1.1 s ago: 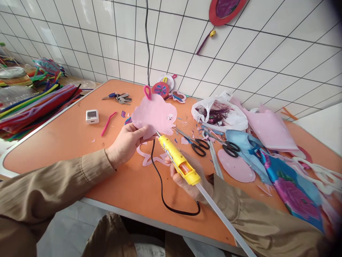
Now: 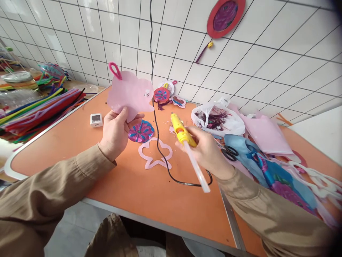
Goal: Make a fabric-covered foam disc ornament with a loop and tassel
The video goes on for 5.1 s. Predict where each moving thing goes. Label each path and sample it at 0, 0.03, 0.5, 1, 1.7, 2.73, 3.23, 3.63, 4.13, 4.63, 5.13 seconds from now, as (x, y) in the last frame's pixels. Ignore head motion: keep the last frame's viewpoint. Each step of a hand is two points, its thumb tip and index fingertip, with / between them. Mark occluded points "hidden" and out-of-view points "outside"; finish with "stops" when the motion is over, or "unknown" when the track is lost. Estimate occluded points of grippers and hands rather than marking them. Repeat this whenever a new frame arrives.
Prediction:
pink foam cutout with loop: (131, 95) (129, 94) (120, 83) (146, 109) (166, 128) (167, 145) (165, 133) (164, 129) (144, 112) (157, 119) (157, 121)
yellow hot glue gun: (182, 131) (182, 127) (147, 109) (147, 109) (145, 110) (145, 110) (166, 112) (188, 114) (227, 117) (179, 161) (178, 161)
left hand: (129, 104)/(130, 107) (129, 103)/(129, 106) (122, 95)/(121, 98) (140, 116)/(143, 120) (165, 142)/(157, 116) (167, 149)/(159, 151) (162, 136)/(161, 137) (157, 132)/(158, 131) (145, 117)/(143, 115) (154, 125)/(154, 126) (156, 125)/(155, 131)
right hand: (173, 141)/(181, 140) (174, 137)/(181, 136) (148, 117)/(151, 112) (158, 108)/(157, 106) (169, 132)/(175, 134) (175, 129)/(175, 132) unknown

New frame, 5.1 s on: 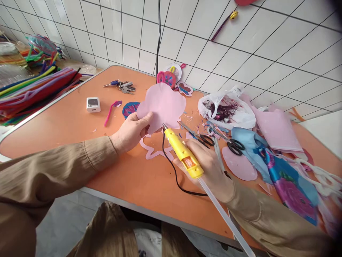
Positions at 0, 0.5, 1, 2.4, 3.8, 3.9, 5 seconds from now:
left hand: (161, 111)/(158, 119) (164, 115)/(156, 130) (163, 115)/(156, 129) (162, 115)/(158, 127) (161, 116)/(161, 124) stops

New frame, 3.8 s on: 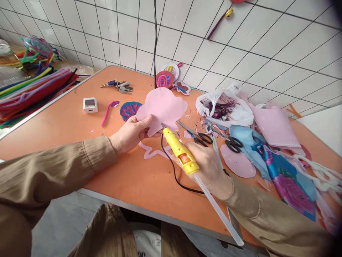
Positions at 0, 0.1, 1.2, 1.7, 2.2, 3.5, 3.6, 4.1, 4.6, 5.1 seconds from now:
pink foam cutout with loop: (162, 109) (163, 110) (162, 109) (163, 109) (112, 60) (153, 93) (151, 95) (175, 129) (183, 138) (193, 200)
yellow hot glue gun: (181, 151) (180, 151) (181, 150) (180, 150) (206, 89) hidden hidden (146, 92) stops
left hand: (157, 115)/(158, 123) (158, 115)/(158, 123) (157, 114)/(158, 123) (158, 114)/(159, 122) (113, 69)/(119, 74) (149, 101)/(148, 107) (149, 103)/(148, 108) (167, 128)/(164, 141) (170, 137)/(173, 148) (177, 182)/(170, 202)
right hand: (172, 153)/(183, 160) (172, 153)/(183, 160) (173, 152)/(181, 157) (176, 151)/(183, 157) (184, 102)/(192, 101) unknown

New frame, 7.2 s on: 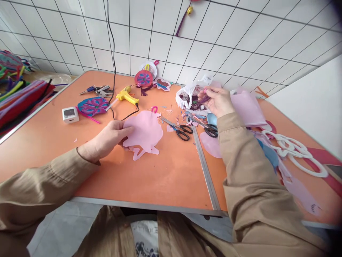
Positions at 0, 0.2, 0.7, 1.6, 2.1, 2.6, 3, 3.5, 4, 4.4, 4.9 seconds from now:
pink foam cutout with loop: (143, 130) (135, 121) (128, 125) stops
purple thread tassel: (204, 100) (201, 100) (188, 100) (170, 143) (164, 141) (148, 161) (152, 173) (156, 148) (198, 96) hidden hidden
pink bead: (205, 91) (201, 91) (188, 88) hidden hidden hidden hidden (146, 147) (148, 152) (149, 156) hidden
left hand: (139, 131)/(134, 138) (131, 122)/(129, 128) (115, 104)/(117, 98) (157, 136)/(156, 135) (154, 127)/(155, 138) (166, 146)/(154, 156) (165, 152)/(159, 165) (152, 130)/(159, 145) (148, 131)/(162, 148) (154, 139)/(164, 154) (185, 134)/(184, 138)
right hand: (205, 91)/(204, 89) (201, 93)/(200, 90) (188, 90)/(184, 87) (161, 146)/(153, 147) (164, 126)/(155, 128) (151, 133)/(157, 136) (156, 137)/(163, 147) (155, 128)/(156, 131) (203, 86)/(200, 90) (198, 85)/(196, 87) (222, 75)/(221, 85)

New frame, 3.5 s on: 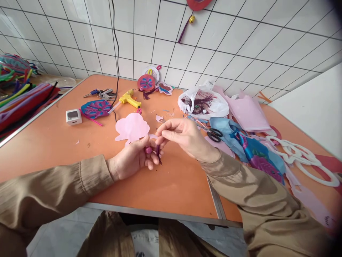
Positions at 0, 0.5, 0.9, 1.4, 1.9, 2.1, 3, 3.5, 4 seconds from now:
purple thread tassel: (159, 151) (201, 100) hidden hidden hidden hidden hidden hidden hidden
pink bead: (149, 150) (151, 155) (152, 159) hidden hidden hidden hidden hidden hidden
purple tassel with green bead: hidden hidden hidden (225, 89) (228, 85) (207, 84) (149, 147) (151, 149) (150, 151)
left hand: (155, 133)/(161, 149) (151, 134)/(165, 151) (157, 142)/(167, 158) (188, 138)/(187, 141) (206, 101)/(208, 97) (188, 104)/(190, 105) (156, 150)/(146, 144) (157, 152)/(149, 147) (157, 154)/(149, 149)
right hand: (158, 131)/(159, 134) (205, 89)/(203, 94) (200, 89)/(199, 91) (225, 79)/(224, 90) (236, 69)/(234, 88) (209, 76)/(209, 83) (156, 143)/(154, 140) (156, 144)/(153, 149) (155, 147)/(150, 151)

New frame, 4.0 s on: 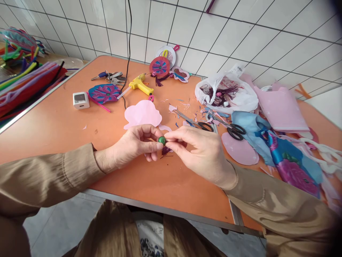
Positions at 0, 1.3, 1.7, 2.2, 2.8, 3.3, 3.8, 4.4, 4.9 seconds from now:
purple tassel with green bead: (163, 143) (161, 147) (166, 151) (167, 144) (152, 158) (151, 163) (153, 156) (150, 172) (151, 163)
left hand: (172, 148)/(161, 141) (166, 153)/(161, 150) (169, 156)/(164, 155) (154, 119)/(155, 122) (167, 138)/(168, 150) (170, 150)/(163, 159) (155, 127)/(154, 133) (134, 114)/(136, 106) (137, 109)/(130, 109)
right hand: (169, 139)/(163, 144) (168, 144)/(169, 154) (173, 138)/(181, 145) (173, 134)/(179, 130) (166, 131)/(171, 126) (162, 138)/(167, 142) (157, 149)/(169, 152) (149, 174)/(163, 175) (155, 158)/(166, 162)

